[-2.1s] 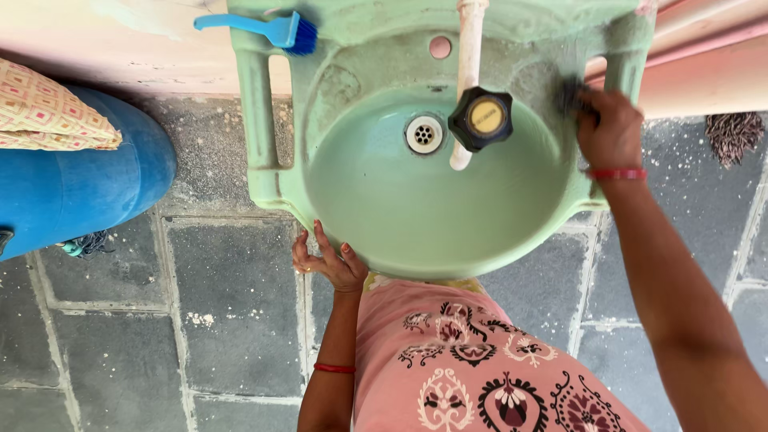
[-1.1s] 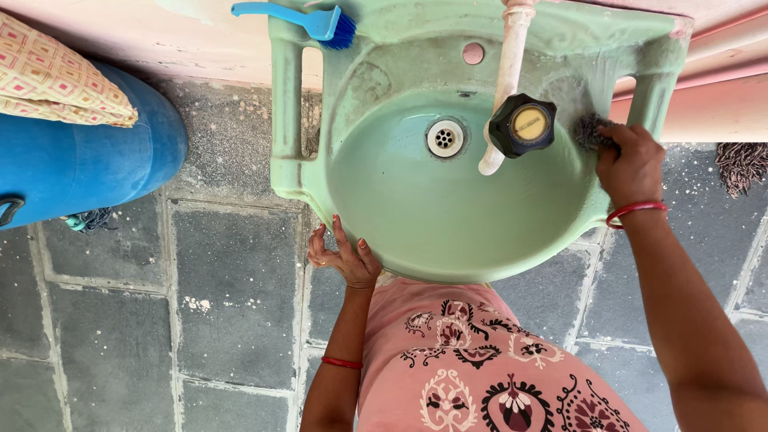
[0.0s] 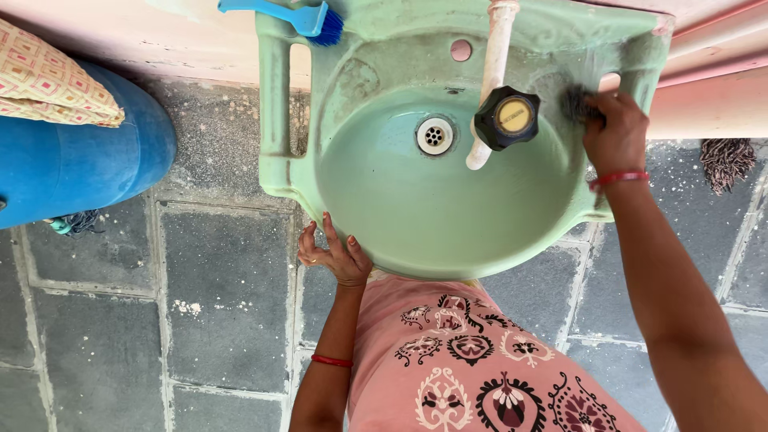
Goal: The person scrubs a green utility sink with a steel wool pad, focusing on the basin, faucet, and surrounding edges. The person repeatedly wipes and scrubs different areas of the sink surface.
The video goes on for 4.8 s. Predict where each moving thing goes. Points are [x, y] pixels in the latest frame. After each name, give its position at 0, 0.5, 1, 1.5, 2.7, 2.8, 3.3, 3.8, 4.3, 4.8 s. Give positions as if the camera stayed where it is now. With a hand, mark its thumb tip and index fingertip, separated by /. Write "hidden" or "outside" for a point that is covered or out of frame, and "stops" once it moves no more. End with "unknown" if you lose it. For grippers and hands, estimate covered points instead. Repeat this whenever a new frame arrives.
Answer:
dark grey steel wool pad: [580, 104] [583, 128] [572, 140] [570, 155] [564, 49] [561, 49] [599, 38] [585, 41] [577, 20] [613, 21]
right hand: [601, 119]/[589, 104] [605, 139]/[594, 127] [591, 153]/[581, 140] [569, 164]/[578, 156] [567, 58]/[580, 37] [575, 59]/[581, 41] [607, 52]/[604, 47] [578, 47]/[595, 32] [590, 30]/[600, 4] [619, 37]/[620, 14]

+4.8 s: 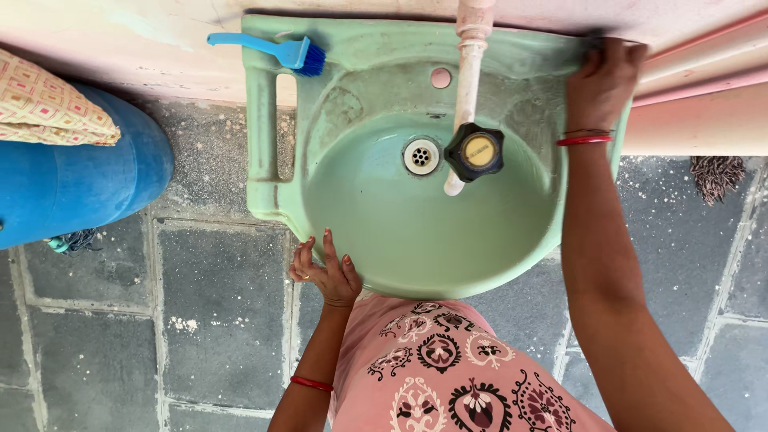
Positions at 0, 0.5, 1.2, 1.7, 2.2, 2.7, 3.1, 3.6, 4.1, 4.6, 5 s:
dark grey steel wool pad: [595, 47] [568, 72] [516, 93] [513, 96] [511, 99] [509, 102] [527, 105] [548, 138] [544, 162] hidden hidden
right hand: [602, 61]/[602, 40] [574, 84]/[571, 76] [530, 107]/[523, 95] [518, 128]/[516, 119] [529, 118]/[521, 115] [518, 119]/[513, 118] [537, 111]/[526, 109] [554, 146]/[545, 139] [553, 168]/[544, 159] [524, 128]/[522, 123] [516, 127]/[517, 118]

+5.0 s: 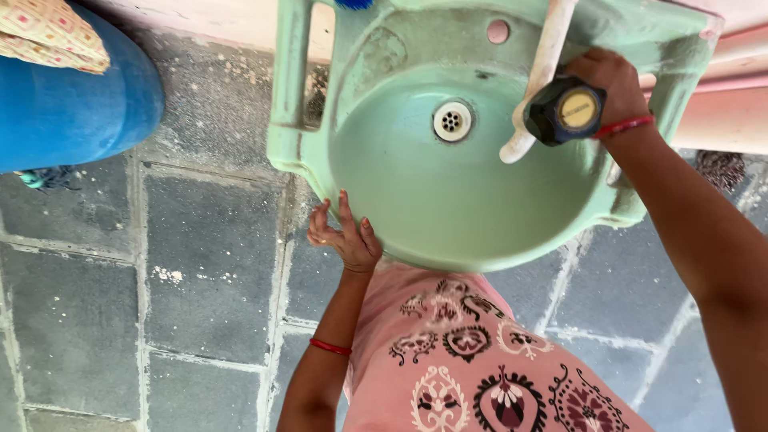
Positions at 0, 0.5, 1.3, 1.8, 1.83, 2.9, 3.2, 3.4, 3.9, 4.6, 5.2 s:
right hand: [564, 92]/[567, 82] [592, 114]/[584, 92] [593, 114]/[591, 95] [581, 86]/[586, 73] [581, 85]/[587, 72] [584, 99]/[599, 98] [600, 110]/[605, 106] [603, 70]/[610, 68] [603, 77]/[607, 72] [602, 77]/[602, 77] [608, 122]/[616, 106]

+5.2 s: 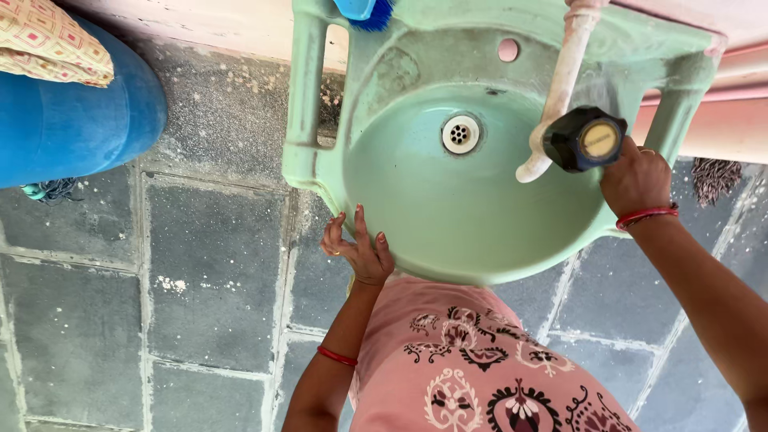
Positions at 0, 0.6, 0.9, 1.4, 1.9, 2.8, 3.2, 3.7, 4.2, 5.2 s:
dark grey steel wool pad: [600, 92] [599, 93] [603, 92] [610, 89] hidden hidden hidden [587, 91] [591, 117] [597, 168]
left hand: [379, 232]/[358, 204] [377, 236]/[357, 210] [381, 233]/[357, 207] [377, 231]/[354, 206] [377, 231]/[355, 205] [370, 235]/[346, 207] stops
right hand: [613, 149]/[622, 135] [601, 117]/[614, 115] [612, 148]/[624, 152] [612, 107]/[619, 106] [611, 117]/[615, 110] [609, 150]/[606, 129] [600, 143]/[597, 132] [585, 122]/[594, 108] [609, 139]/[616, 127] [604, 165]/[600, 160]

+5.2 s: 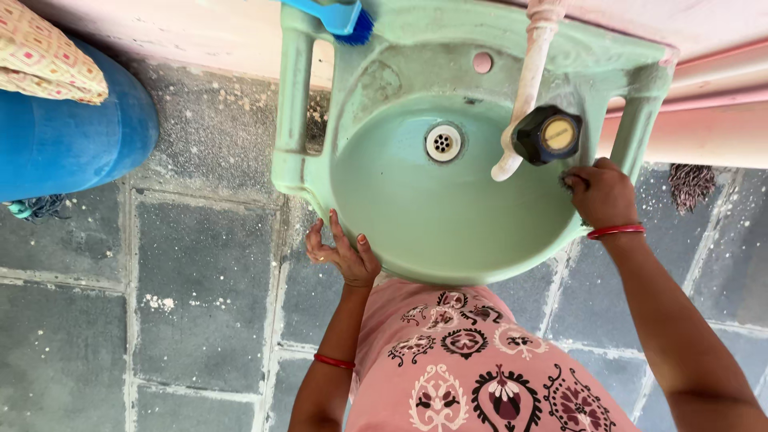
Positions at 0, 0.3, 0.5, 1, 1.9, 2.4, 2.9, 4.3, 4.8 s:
dark grey steel wool pad: [569, 181] [649, 94] [630, 79] [615, 91] [630, 89] [617, 78] [610, 89] [598, 91] [599, 117]
right hand: [574, 178]/[571, 174] [657, 104]/[654, 90] [638, 84]/[636, 83] [615, 100]/[614, 104] [634, 99]/[633, 99] [617, 79]/[614, 80] [614, 89]/[613, 83] [604, 101]/[596, 99] [604, 109]/[596, 110]

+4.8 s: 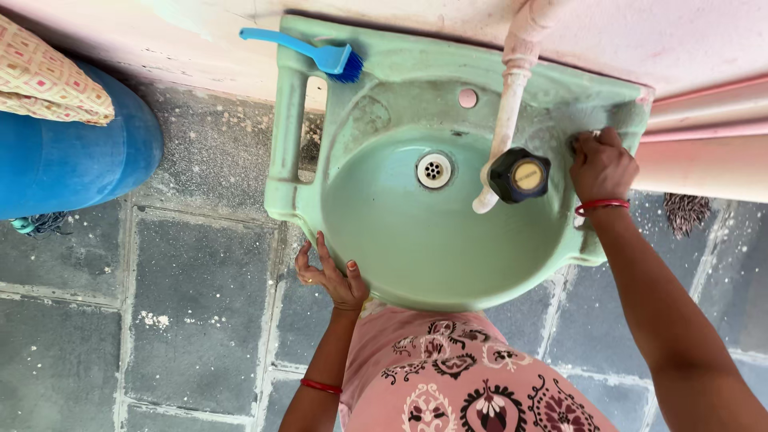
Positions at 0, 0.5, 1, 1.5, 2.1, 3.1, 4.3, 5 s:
dark grey steel wool pad: [581, 143] [614, 113] [609, 111] [597, 120] [609, 122] [602, 108] [614, 131] [637, 110]
right hand: [585, 135]/[577, 135] [624, 112]/[621, 108] [608, 109]/[608, 108] [602, 117]/[603, 121] [612, 120]/[610, 121] [608, 115]/[612, 116] [592, 138]/[603, 125] [642, 131]/[642, 117]

